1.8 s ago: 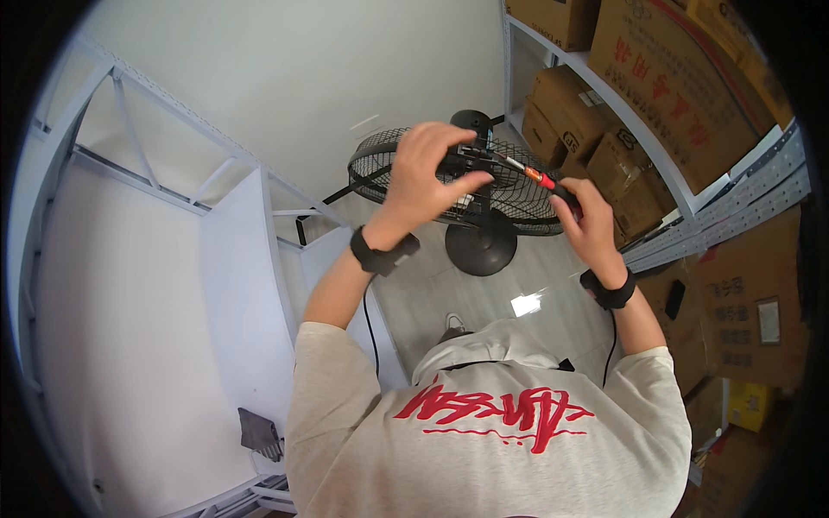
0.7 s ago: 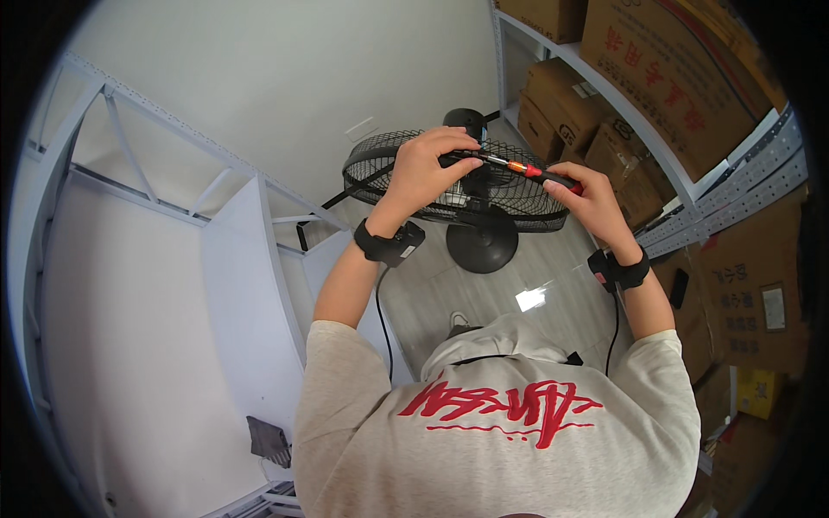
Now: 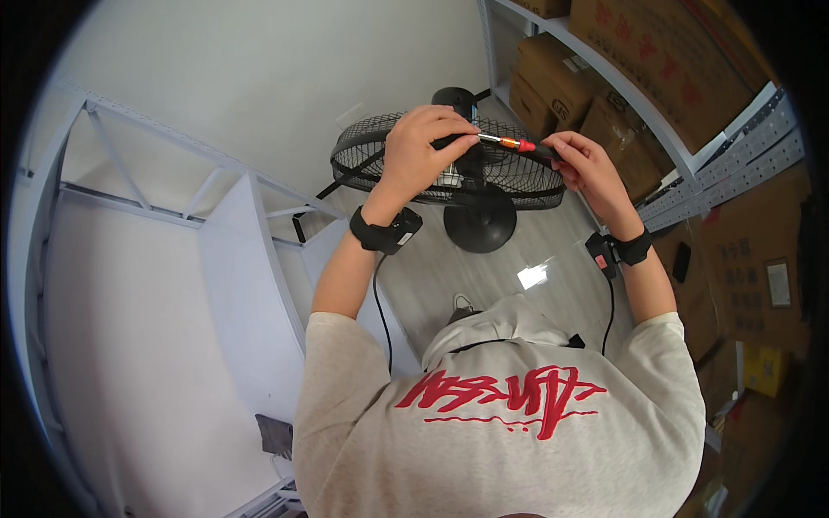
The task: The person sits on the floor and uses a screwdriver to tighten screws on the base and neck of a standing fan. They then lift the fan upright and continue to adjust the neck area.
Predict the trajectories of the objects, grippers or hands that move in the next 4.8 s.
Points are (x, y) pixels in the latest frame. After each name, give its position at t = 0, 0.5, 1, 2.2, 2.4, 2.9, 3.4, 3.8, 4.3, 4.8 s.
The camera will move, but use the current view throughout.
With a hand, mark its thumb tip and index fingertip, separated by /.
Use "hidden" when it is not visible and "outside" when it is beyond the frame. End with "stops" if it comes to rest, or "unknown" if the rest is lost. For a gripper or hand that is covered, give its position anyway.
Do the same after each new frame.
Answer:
right hand: (557, 138)/(545, 147) (554, 146)/(554, 168) (553, 153)/(551, 167) (552, 152)/(551, 149) (546, 159)/(548, 157) (549, 155)/(550, 147) (551, 151)/(552, 148) (551, 149)/(554, 140) stops

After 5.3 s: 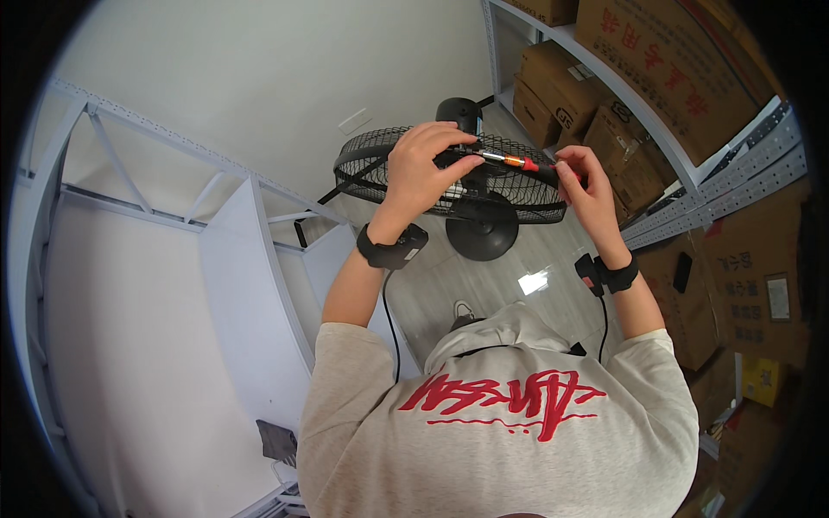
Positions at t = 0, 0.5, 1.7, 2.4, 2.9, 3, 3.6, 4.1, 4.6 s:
right hand: (558, 168)/(558, 157) (560, 164)/(560, 150) (560, 157)/(557, 153) (557, 160)/(560, 153) (558, 161)/(558, 156) (559, 160)/(558, 156) (561, 159)/(560, 153) (570, 152)/(562, 149) (553, 169)/(554, 160)

